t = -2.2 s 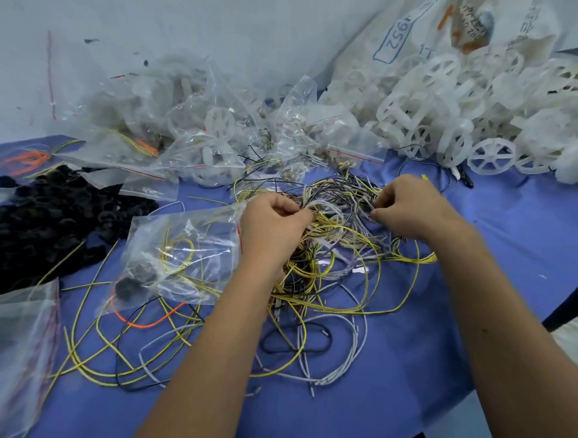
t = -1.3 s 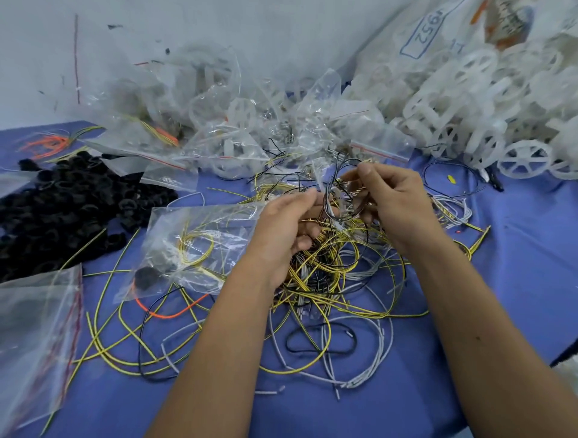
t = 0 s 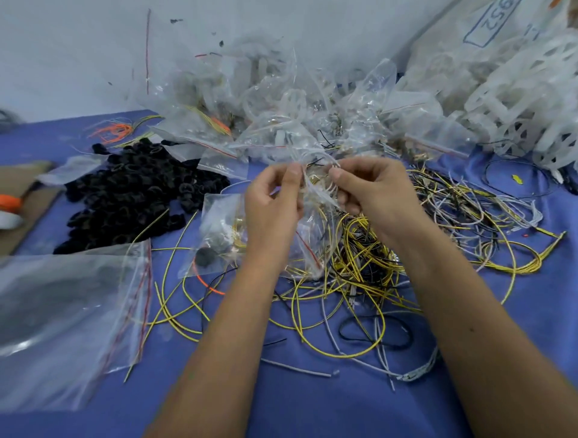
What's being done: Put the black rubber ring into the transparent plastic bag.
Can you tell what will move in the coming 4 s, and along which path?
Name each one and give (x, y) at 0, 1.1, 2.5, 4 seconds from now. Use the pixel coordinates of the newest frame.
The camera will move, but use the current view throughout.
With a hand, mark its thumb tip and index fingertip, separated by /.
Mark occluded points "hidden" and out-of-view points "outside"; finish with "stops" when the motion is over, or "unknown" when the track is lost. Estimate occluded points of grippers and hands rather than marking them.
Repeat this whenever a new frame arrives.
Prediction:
clear zip bag with red seal: (237, 233) (246, 233) (245, 227) (256, 234)
coiled white wire: (318, 188) (357, 179) hidden (252, 233)
left hand: (294, 168)/(301, 179) (322, 191)/(300, 197) (332, 181)/(328, 186) (326, 197)/(327, 206)
right hand: (331, 173)/(327, 173) (376, 164)/(371, 162) (313, 196)/(293, 208) (390, 146)/(387, 156)

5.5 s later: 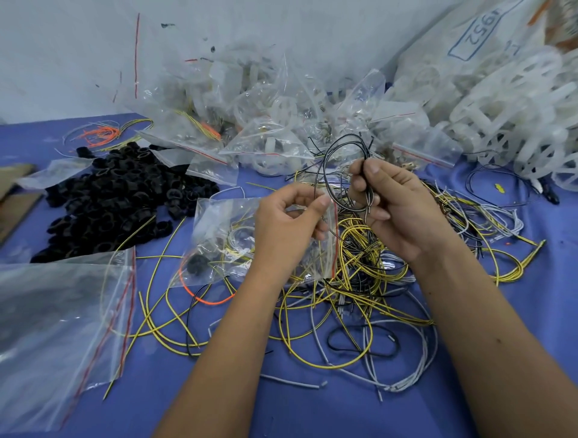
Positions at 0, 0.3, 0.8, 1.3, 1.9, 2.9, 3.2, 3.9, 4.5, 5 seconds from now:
clear zip bag with red seal: (242, 242) (242, 241) (242, 241) (242, 241) (242, 241) (247, 235) (246, 235) (234, 237) (252, 236) (247, 230)
coiled black wire: (348, 173) (325, 183) (327, 179) (331, 182) (360, 168) (346, 218) hidden hidden hidden (242, 219)
left hand: (323, 198)/(327, 197) (317, 197)/(315, 192) (313, 192)/(309, 189) (316, 196)/(310, 198) (345, 204)/(314, 213) (325, 200)/(318, 210) (335, 198)/(327, 208) (306, 186)/(301, 197) (345, 199)/(338, 209) (327, 190)/(322, 201)
right hand: (365, 168)/(352, 172) (343, 178)/(331, 185) (344, 181)/(329, 191) (346, 182)/(332, 189) (368, 172)/(370, 171) (340, 211)/(341, 212) (329, 216)/(321, 221) (311, 223)/(301, 222) (314, 238)/(308, 233) (299, 204)/(298, 217)

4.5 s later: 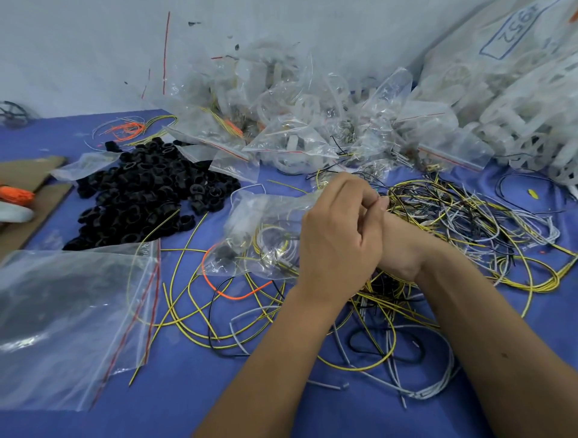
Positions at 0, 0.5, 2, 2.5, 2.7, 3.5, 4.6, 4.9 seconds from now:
clear zip bag with red seal: (275, 233) (270, 227) (261, 228) (259, 231) (259, 231) (259, 231) (235, 230) (249, 225)
white spoked plastic wheel: hidden hidden hidden outside outside (550, 153) (329, 204) (309, 213)
left hand: (372, 199)/(365, 210) (353, 189)/(348, 201) (337, 191)/(320, 175) (398, 179)/(365, 185) (489, 164)/(456, 178) (471, 173)/(458, 174) (294, 179)/(297, 189) (329, 174)/(326, 183)
right hand: (337, 238)/(331, 232) (322, 203)/(321, 216) (320, 178)/(307, 199) (500, 167)/(486, 179) (570, 171)/(573, 168) (512, 153)/(516, 153) (348, 197)/(342, 192) (323, 217)/(317, 197)

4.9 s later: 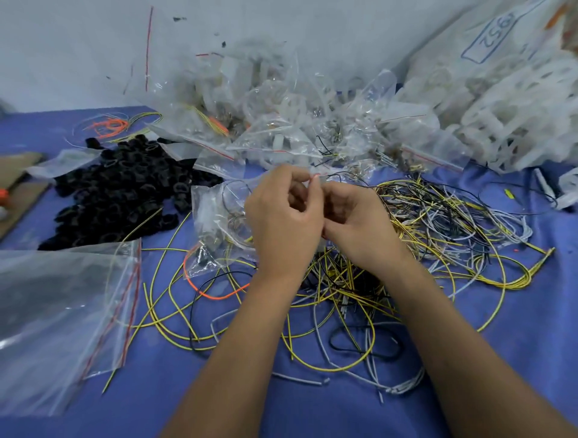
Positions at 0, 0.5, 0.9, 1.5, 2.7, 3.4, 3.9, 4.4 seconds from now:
clear zip bag with red seal: (233, 224) (248, 221) (248, 221) (248, 228) (258, 226) (258, 226) (238, 227) (251, 223)
white spoked plastic wheel: (293, 212) (258, 227) (254, 230) stops
white slotted plastic wheel with stem: (570, 185) hidden hidden hidden outside (446, 155) (343, 166) hidden
left hand: (311, 174)/(308, 182) (337, 185)/(334, 189) (331, 181)/(327, 187) (331, 190)/(328, 197) (521, 213)/(525, 212) (401, 190)/(398, 171) (306, 176)/(298, 176) (329, 186)/(325, 185)
right hand: (306, 216)/(300, 197) (308, 224)/(296, 213) (308, 231)/(291, 221) (311, 215)/(297, 222) (550, 198)/(555, 203) (493, 148)/(486, 155) (362, 177)/(357, 189) (330, 197)/(328, 202)

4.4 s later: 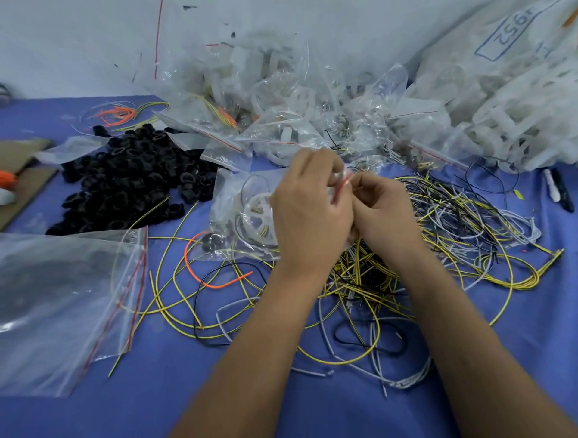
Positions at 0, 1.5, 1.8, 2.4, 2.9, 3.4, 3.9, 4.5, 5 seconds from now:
clear zip bag with red seal: (257, 215) (303, 215) (304, 215) (291, 219) (291, 203) (331, 257) (323, 272) (316, 267) (320, 268)
white spoked plastic wheel: (262, 219) hidden hidden (259, 239) (285, 225) (354, 262) (335, 287) (332, 285) (341, 291)
white slotted plastic wheel with stem: hidden (309, 226) (306, 226) (302, 222) (305, 191) (339, 234) (314, 254) (308, 257) (316, 263)
left hand: (339, 179)/(335, 177) (295, 177)/(290, 194) (292, 179)/(279, 210) (333, 193)/(324, 187) (307, 146)/(294, 163) (313, 204)/(319, 204) (273, 173)/(286, 186) (279, 184)/(286, 189) (297, 229)/(308, 219)
right hand: (339, 191)/(336, 196) (313, 207)/(312, 210) (334, 199)/(339, 205) (330, 196)/(349, 163) (344, 162)/(344, 165) (345, 164)/(339, 179) (336, 183)/(340, 187) (351, 174)/(343, 191) (366, 165)/(354, 182)

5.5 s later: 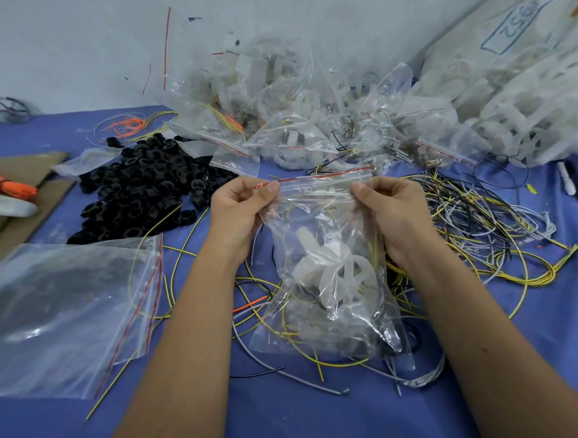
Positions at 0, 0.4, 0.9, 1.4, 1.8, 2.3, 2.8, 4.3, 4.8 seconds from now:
clear zip bag with red seal: (327, 269) (325, 272) (329, 277) (331, 279) (329, 278) (329, 279) (330, 279) stops
left hand: (275, 189)/(271, 192) (301, 180)/(295, 174) (339, 197)/(339, 195) (343, 197)/(340, 196) (339, 196)/(334, 199) (335, 202)/(332, 202) (338, 202)/(335, 203) (332, 209)/(329, 208) (331, 209)/(325, 208)
right hand: (351, 185)/(352, 194) (346, 183)/(345, 190) (349, 190)/(351, 190) (348, 189)/(349, 194) (351, 186)/(351, 194) (349, 193)/(349, 198) (346, 195)/(342, 195) (340, 205)/(339, 202) (339, 205)/(340, 203)

